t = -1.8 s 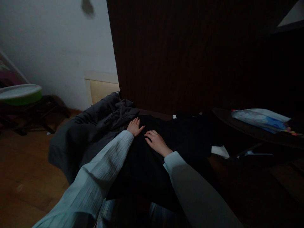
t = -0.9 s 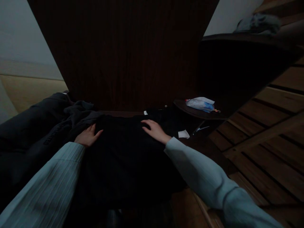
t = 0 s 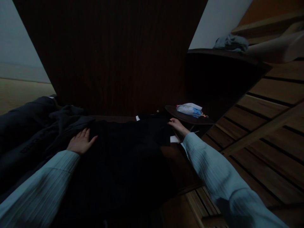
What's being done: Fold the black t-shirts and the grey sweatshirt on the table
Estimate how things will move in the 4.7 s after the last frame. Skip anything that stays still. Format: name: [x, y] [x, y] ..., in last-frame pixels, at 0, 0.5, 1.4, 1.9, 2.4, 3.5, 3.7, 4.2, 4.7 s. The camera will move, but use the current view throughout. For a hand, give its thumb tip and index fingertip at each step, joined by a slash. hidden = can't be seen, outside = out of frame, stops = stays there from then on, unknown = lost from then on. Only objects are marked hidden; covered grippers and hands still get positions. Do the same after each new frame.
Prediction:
black t-shirt with large white logo: [121, 161] [132, 165] [129, 168] [130, 167] [129, 163] [121, 173] [117, 175] [110, 175] [111, 172]
left hand: [95, 137]/[88, 130] [105, 137]/[96, 130] [101, 139]/[93, 133] [101, 139]/[92, 133] [103, 137]/[96, 130] [103, 136]/[99, 129] [101, 136]/[102, 131] [80, 149]/[78, 135] [88, 148]/[93, 133]
right hand: [167, 123]/[169, 123] [171, 117]/[171, 115] [143, 144]/[144, 145] [149, 123]/[150, 126] [149, 119]/[150, 119] [118, 137]/[120, 137] [103, 146]/[106, 148] stops

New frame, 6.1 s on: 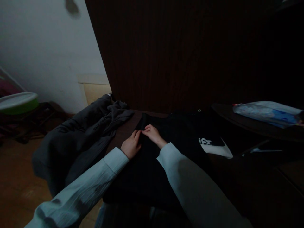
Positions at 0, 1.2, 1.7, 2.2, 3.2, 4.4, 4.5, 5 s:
black t-shirt with large white logo: [150, 168] [151, 176] [153, 174] [152, 172] [152, 171] [152, 166] stops
left hand: [139, 145]/[141, 132] [112, 199]/[118, 190] [127, 210]/[136, 202] [125, 210]/[135, 204] [131, 217]/[140, 206] [110, 197]/[109, 188] [112, 191]/[113, 184] [136, 190]/[145, 190]
right hand: [142, 132]/[144, 131] [144, 128]/[142, 127] [145, 130]/[147, 125] [143, 136]/[147, 131] [143, 131]/[143, 124] [143, 128]/[141, 126] [144, 129]/[140, 129] [146, 132]/[140, 129]

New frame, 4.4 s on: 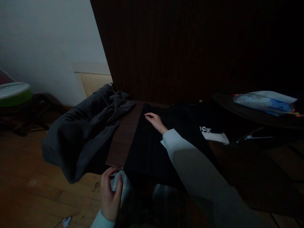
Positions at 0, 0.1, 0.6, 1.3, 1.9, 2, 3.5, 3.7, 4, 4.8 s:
black t-shirt with large white logo: [156, 151] [157, 151] [157, 151] [157, 152] [154, 149] [153, 149] [155, 150] [154, 151] [154, 149] [169, 148]
left hand: [120, 176]/[118, 170] [122, 172]/[121, 166] [143, 171]/[151, 170] [146, 170]/[152, 162] [144, 171]/[153, 161] [143, 171]/[153, 161] [145, 166]/[146, 163] [156, 125]/[155, 125] [151, 112]/[151, 108] [156, 122]/[156, 117]
right hand: [146, 118]/[144, 116] [147, 118]/[144, 118] [149, 121]/[143, 119] [146, 119]/[144, 113] [143, 114]/[144, 109] [142, 112]/[144, 107] [138, 120]/[142, 114] [139, 121]/[140, 114] [142, 117]/[140, 114] [187, 116]/[193, 116]

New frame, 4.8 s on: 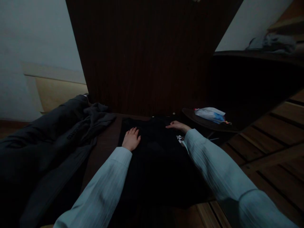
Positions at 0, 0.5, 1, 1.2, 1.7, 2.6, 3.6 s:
left hand: [140, 136]/[139, 130] [139, 137]/[139, 130] [141, 137]/[143, 132] [142, 138]/[144, 133] [142, 135]/[144, 132] [159, 141]/[165, 138] [153, 130]/[155, 135]
right hand: [166, 127]/[171, 127] [151, 129]/[154, 128] [164, 126]/[170, 126] [169, 135]/[173, 136] [179, 144]/[175, 137] [179, 141]/[181, 139] [181, 177]/[181, 178]

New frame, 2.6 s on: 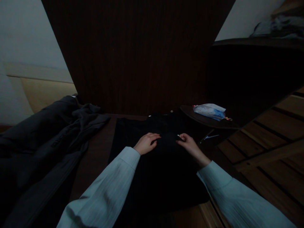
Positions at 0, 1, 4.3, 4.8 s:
black t-shirt with large white logo: [154, 165] [147, 169] [144, 175] [141, 175]
left hand: [156, 142]/[162, 138] [150, 131]/[152, 136] [150, 130]/[151, 128] [147, 128]/[153, 127]
right hand: [177, 141]/[179, 139] [180, 181]/[180, 182] unknown

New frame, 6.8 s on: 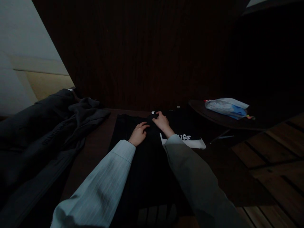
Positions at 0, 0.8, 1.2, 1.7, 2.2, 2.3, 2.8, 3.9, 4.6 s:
black t-shirt with large white logo: [146, 168] [136, 165] [130, 167] [127, 167] [125, 170] [125, 170] [126, 170] [123, 175] [125, 175]
left hand: [144, 133]/[151, 127] [136, 124]/[139, 124] [135, 135]/[139, 132] [129, 215]/[129, 186] outside/[135, 217] outside/[132, 211] [124, 226]/[125, 198] outside outside
right hand: [154, 119]/[156, 114] [136, 128]/[136, 119] [136, 129]/[137, 121] [135, 128]/[137, 121] [135, 128]/[137, 121] [135, 128]/[137, 121] [139, 125]/[136, 123] [115, 149]/[112, 139] [118, 142]/[118, 137]

